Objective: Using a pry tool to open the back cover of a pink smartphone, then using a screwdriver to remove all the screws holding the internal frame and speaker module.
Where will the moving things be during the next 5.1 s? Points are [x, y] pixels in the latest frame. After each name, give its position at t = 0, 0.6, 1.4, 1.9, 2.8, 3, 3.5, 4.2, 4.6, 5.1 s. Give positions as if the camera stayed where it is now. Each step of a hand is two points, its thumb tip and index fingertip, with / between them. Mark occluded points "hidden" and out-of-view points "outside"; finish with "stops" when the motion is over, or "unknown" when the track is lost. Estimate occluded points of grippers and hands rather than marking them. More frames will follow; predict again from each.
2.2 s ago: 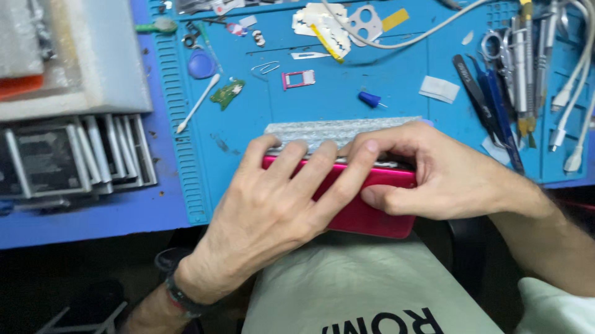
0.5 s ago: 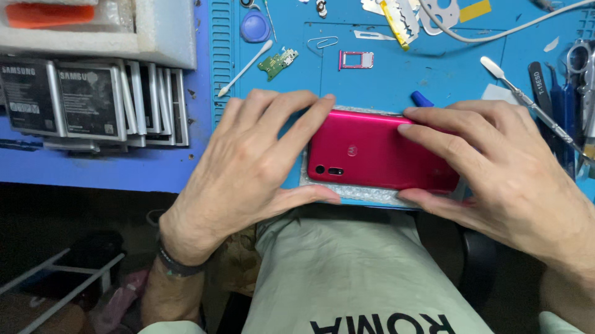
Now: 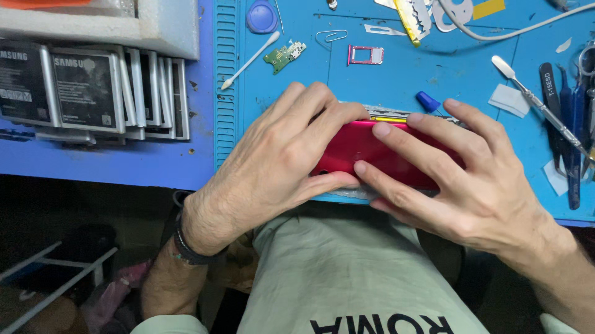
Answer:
smartphone body with yellow-edged battery: [386, 130] [387, 120] [386, 119] [389, 125] [382, 119] [379, 117] [382, 121] [372, 119] stops
left hand: [364, 184]/[362, 114] [358, 164]/[369, 118] [361, 167]/[369, 117] [362, 177]/[371, 121] [358, 151]/[368, 114] [354, 149]/[369, 111] [357, 154]/[372, 113] [348, 157]/[367, 122] [350, 157]/[368, 124] [351, 161]/[366, 125]
right hand: [367, 191]/[361, 166] [397, 180]/[359, 154] [386, 168]/[360, 153] [387, 176]/[408, 96] [370, 156]/[398, 127] [370, 155]/[395, 128] [371, 156]/[397, 127] [362, 163]/[389, 132] stops

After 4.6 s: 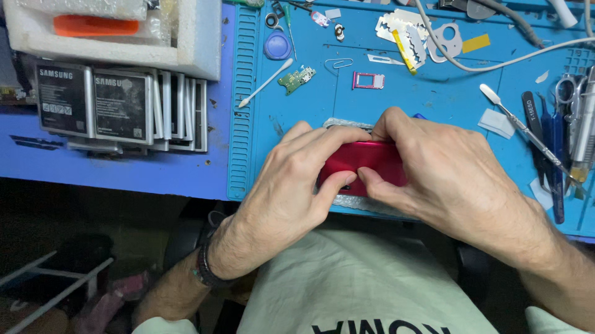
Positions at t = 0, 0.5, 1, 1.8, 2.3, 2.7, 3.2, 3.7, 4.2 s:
smartphone body with yellow-edged battery: [374, 137] [375, 137] [375, 141] [376, 141] [375, 142] [375, 142] [376, 141] [392, 151] [390, 164]
pink phone back cover: [386, 168] [387, 168] [389, 173] [386, 170] [385, 169] [384, 170] [384, 169] [388, 183] [388, 230]
left hand: [354, 169]/[370, 141] [355, 173]/[369, 142] [353, 183]/[366, 154] [354, 180]/[359, 163] [350, 177]/[335, 179] [349, 178]/[328, 178] [349, 179]/[330, 175] [355, 192]/[360, 166] [313, 192]/[328, 207]
right hand: [365, 174]/[389, 150] [364, 174]/[387, 148] [369, 185]/[395, 159] [371, 183]/[388, 155] [367, 182]/[386, 156] [370, 181]/[386, 157] [373, 180]/[386, 156] [363, 198]/[385, 172] [452, 261]/[442, 228]

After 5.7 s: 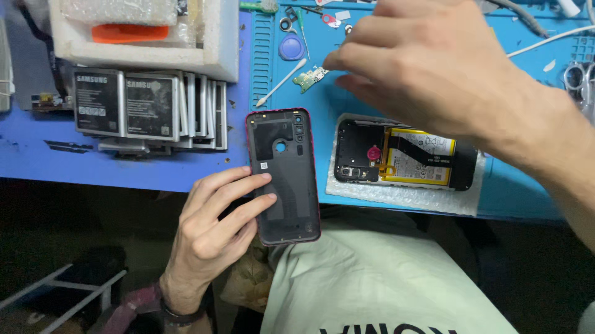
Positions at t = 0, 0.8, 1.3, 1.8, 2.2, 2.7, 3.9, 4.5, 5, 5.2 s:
pink phone back cover: [284, 176] [299, 155] [311, 123] [303, 118] stops
small green circuit board: [311, 78] hidden hidden hidden outside outside [575, 115] [530, 80] hidden hidden
white cotton swab: [281, 83] [281, 83] [281, 83] [276, 44] [269, 29] [512, 16] hidden hidden hidden hidden
left hand: [248, 200]/[270, 198] [258, 174]/[274, 170] [268, 158]/[288, 140] [260, 75]/[271, 57] [258, 54]/[265, 61] [510, 1]/[502, 12] outside [359, 66]/[352, 52] [292, 125]/[285, 135] [272, 114]/[277, 114]

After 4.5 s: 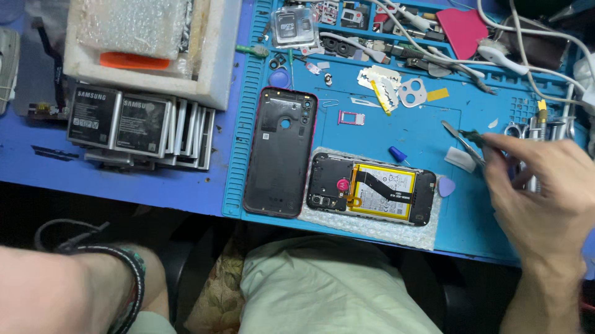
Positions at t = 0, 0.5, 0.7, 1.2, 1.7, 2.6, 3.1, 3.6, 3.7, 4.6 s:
small green circuit board: [472, 137] hidden hidden hidden hidden [438, 117] stops
pink SIM tray: [351, 118] [351, 118] [351, 118] [348, 119] [348, 122] [284, 161] hidden hidden hidden hidden
blue cap with needle: [398, 154] [398, 154] [398, 154] [398, 154] [398, 154] [398, 154] [398, 154] [398, 154] [398, 154] [422, 147]
left hand: [311, 119]/[307, 109] [263, 158]/[256, 166] [249, 147]/[254, 147] [256, 152]/[259, 152] [250, 151]/[226, 122] [277, 159]/[281, 158] [361, 218]/[352, 155] [365, 212]/[355, 154] [367, 211]/[355, 155] [370, 174]/[372, 152]
right hand: [489, 142]/[490, 136] [423, 121]/[423, 116] [368, 127]/[375, 111] [352, 124]/[365, 115] [353, 126]/[362, 113] [487, 154]/[491, 142] [455, 176]/[463, 183] [450, 174]/[458, 175] [452, 175]/[460, 175] [420, 144]/[435, 139]

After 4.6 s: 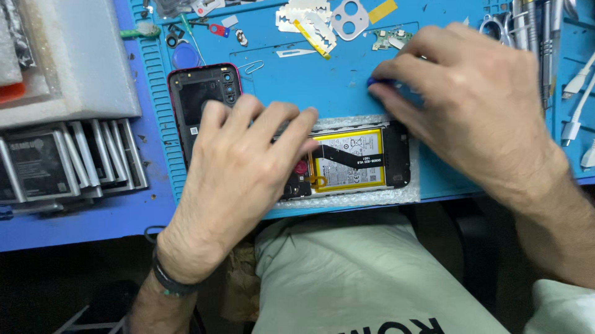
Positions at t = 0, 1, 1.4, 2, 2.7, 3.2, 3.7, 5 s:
metal spatula pry tool: [445, 72] [445, 72] [445, 72] [445, 72] [455, 68] [520, 85] [479, 42] [479, 42]
blue cap with needle: [379, 83] [389, 64] stops
left hand: [314, 139]/[308, 113] [257, 101]/[280, 120] [217, 76]/[230, 71] [129, 157]/[128, 149] [387, 181]/[365, 128] [392, 193]/[379, 141] [393, 193]/[381, 140] [373, 173]/[359, 163]
right hand: [373, 82]/[389, 70] [407, 100]/[402, 91] [413, 110]/[413, 94] [478, 70]/[478, 56] [475, 89]/[501, 72] [588, 122]/[576, 86] [576, 81]/[584, 79] [584, 90]/[569, 39]

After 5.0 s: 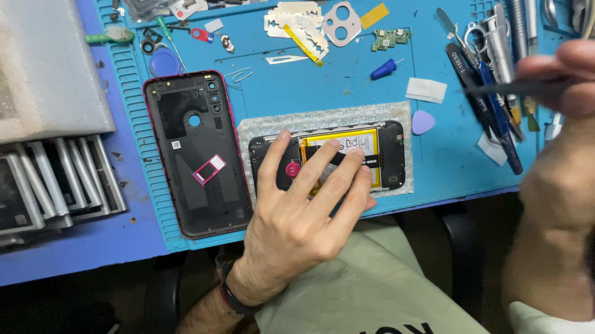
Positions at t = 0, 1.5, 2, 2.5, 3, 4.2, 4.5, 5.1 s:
dark precision screwdriver: [525, 88] [446, 128] [439, 131] [432, 133] [445, 120] [446, 113] [445, 119] [449, 111]
left hand: [378, 185]/[362, 175] [389, 182]/[379, 160] [450, 135]/[428, 108] [458, 144]/[408, 130] [400, 197]/[401, 184] [402, 190]/[401, 180] stops
right hand: [585, 99]/[563, 49] [480, 145]/[492, 107] [478, 116]/[457, 112] [426, 131]/[458, 121] [483, 99]/[480, 88] [494, 106]/[505, 76] [480, 113]/[508, 90] [487, 110]/[519, 66]

